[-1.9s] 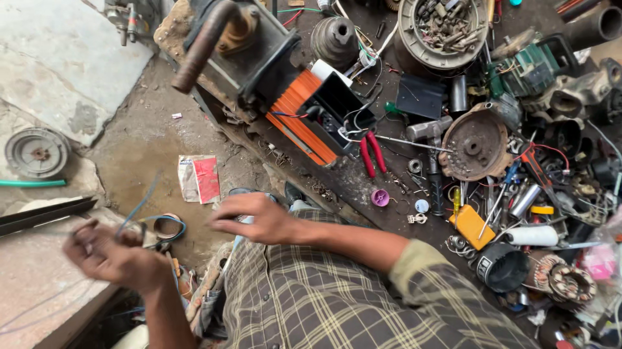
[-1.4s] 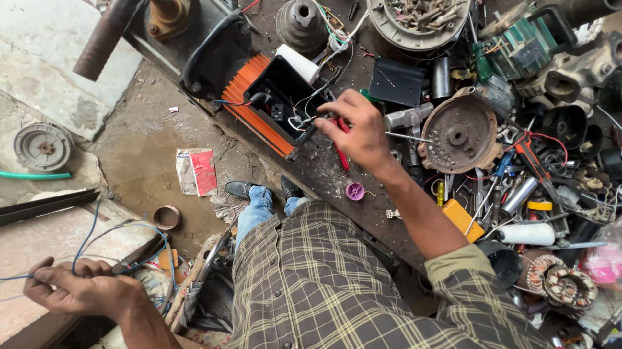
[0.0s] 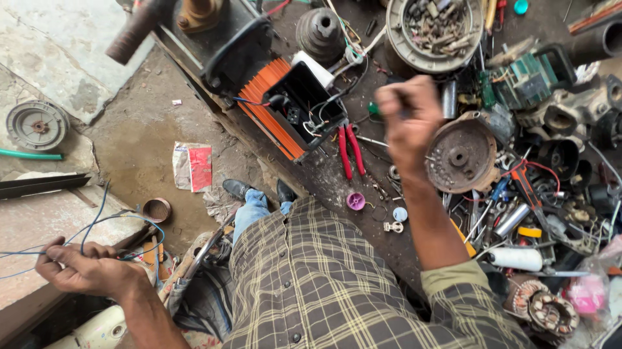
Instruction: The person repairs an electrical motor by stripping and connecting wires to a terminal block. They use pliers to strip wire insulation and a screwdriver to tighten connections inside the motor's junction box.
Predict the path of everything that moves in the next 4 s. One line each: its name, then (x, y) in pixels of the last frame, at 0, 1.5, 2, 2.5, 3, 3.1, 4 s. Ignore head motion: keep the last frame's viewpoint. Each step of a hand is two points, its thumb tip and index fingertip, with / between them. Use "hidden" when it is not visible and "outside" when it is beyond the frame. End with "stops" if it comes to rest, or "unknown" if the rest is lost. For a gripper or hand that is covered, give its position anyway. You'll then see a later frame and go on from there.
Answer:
blue test lead wires: (86, 237) (120, 259) (117, 239) (126, 219) (95, 216) (127, 200) (350, 175)
left hand: (52, 250)/(66, 245) (105, 264)/(111, 252) (97, 242)/(108, 239) (108, 221)/(120, 219) (67, 220)/(80, 215) (98, 204)/(108, 200) (238, 127)/(239, 120)

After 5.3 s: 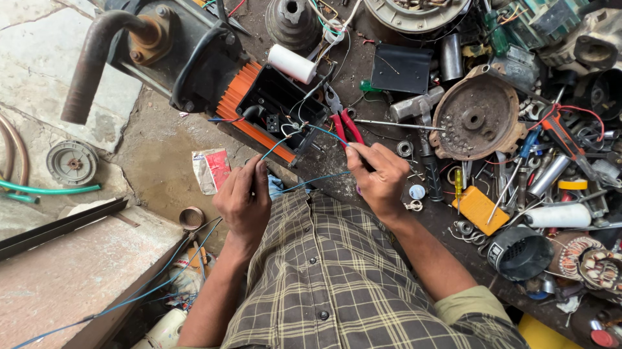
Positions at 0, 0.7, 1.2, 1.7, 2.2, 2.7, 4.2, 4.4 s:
blue test lead wires: (311, 181) (302, 178) (298, 162) (297, 165) (300, 165) (306, 161) (254, 204) (173, 235)
left hand: (262, 162)/(258, 156) (261, 163)/(257, 157) (260, 163)/(256, 157) (258, 162)/(254, 156) (257, 161)/(253, 155) (275, 163)/(271, 158) (138, 207)/(146, 195) (129, 240)/(130, 231)
right hand: (349, 149)/(351, 144) (345, 140)/(347, 134) (333, 125)/(334, 120) (331, 120)/(334, 115) (338, 121)/(342, 116) (341, 119)/(343, 115) (329, 175)/(323, 167) (190, 220)/(183, 217)

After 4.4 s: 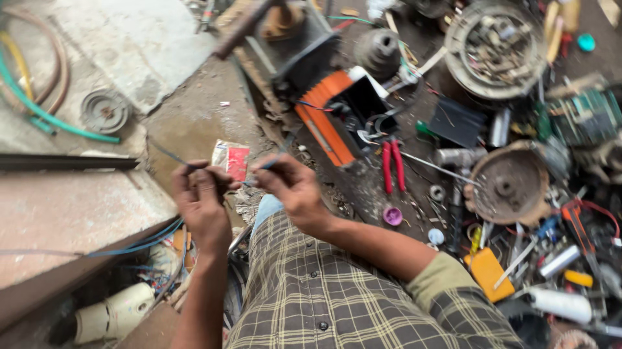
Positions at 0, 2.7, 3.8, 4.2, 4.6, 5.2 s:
blue test lead wires: (243, 182) (151, 212) (368, 198) (367, 181) stops
left hand: (202, 172)/(206, 164) (153, 197)/(161, 189) (302, 156)/(302, 144) (333, 149)/(333, 142) (331, 146)/(332, 138) (329, 147)/(330, 139)
right hand: (266, 175)/(260, 170) outside (449, 182)/(448, 171) (410, 162)/(416, 158) (408, 158)/(413, 155) (406, 157)/(411, 155)

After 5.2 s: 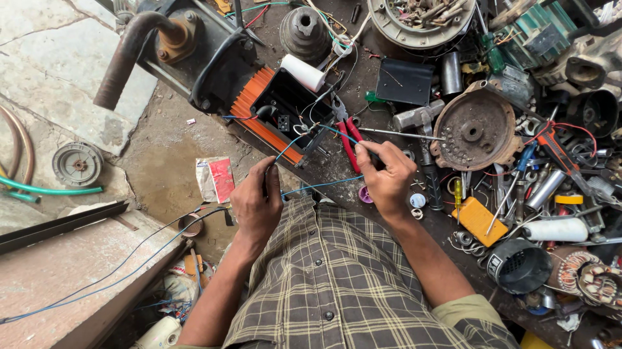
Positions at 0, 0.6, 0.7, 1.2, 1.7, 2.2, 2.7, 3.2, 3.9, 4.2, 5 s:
left hand: (274, 166)/(272, 158) (271, 166)/(269, 157) (270, 165)/(269, 156) (268, 158)/(266, 150) (268, 139)/(265, 133) (267, 139)/(265, 132) (267, 139)/(264, 132) (267, 139)/(262, 132) (263, 141)/(260, 134) (263, 144)/(260, 137) (271, 143)/(269, 135)
right hand: (359, 146)/(362, 142) (360, 144)/(363, 140) (360, 144)/(363, 140) (361, 144)/(365, 142) (361, 143)/(365, 142) (361, 145)/(364, 142) (352, 162)/(357, 158) (350, 163)/(353, 159) (356, 155)/(360, 151) (356, 154)/(360, 151) (347, 165)/(350, 162)

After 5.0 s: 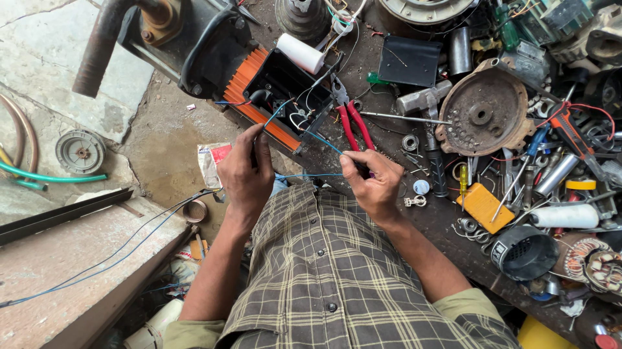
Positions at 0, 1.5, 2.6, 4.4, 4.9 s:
blue test lead wires: (311, 175) (304, 177) (319, 191) hidden hidden
left hand: (264, 135)/(261, 126) (255, 169)/(255, 162) (295, 183)/(297, 175) unknown
right hand: (343, 157)/(346, 154) (354, 153)/(349, 149) (344, 166)/(349, 168) (249, 218)/(252, 217) (232, 218)/(233, 212)

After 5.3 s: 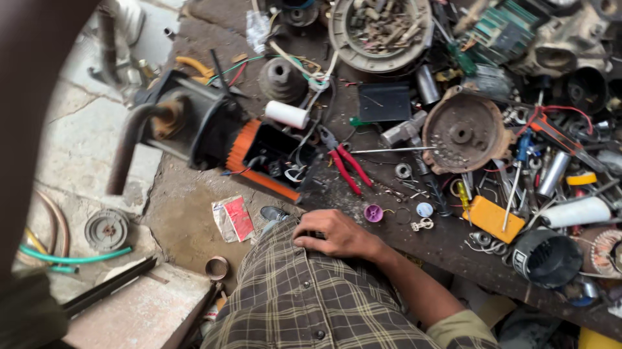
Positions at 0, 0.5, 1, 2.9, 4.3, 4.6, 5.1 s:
blue power cord with yellow plug: hidden (306, 141) (311, 172) (414, 70) (387, 84) stops
right hand: (297, 244)/(296, 237) (346, 222)/(347, 218) (368, 202)/(367, 192) (379, 191)/(378, 184) (339, 185)/(343, 177) (339, 183)/(342, 175) (346, 177)/(348, 168)

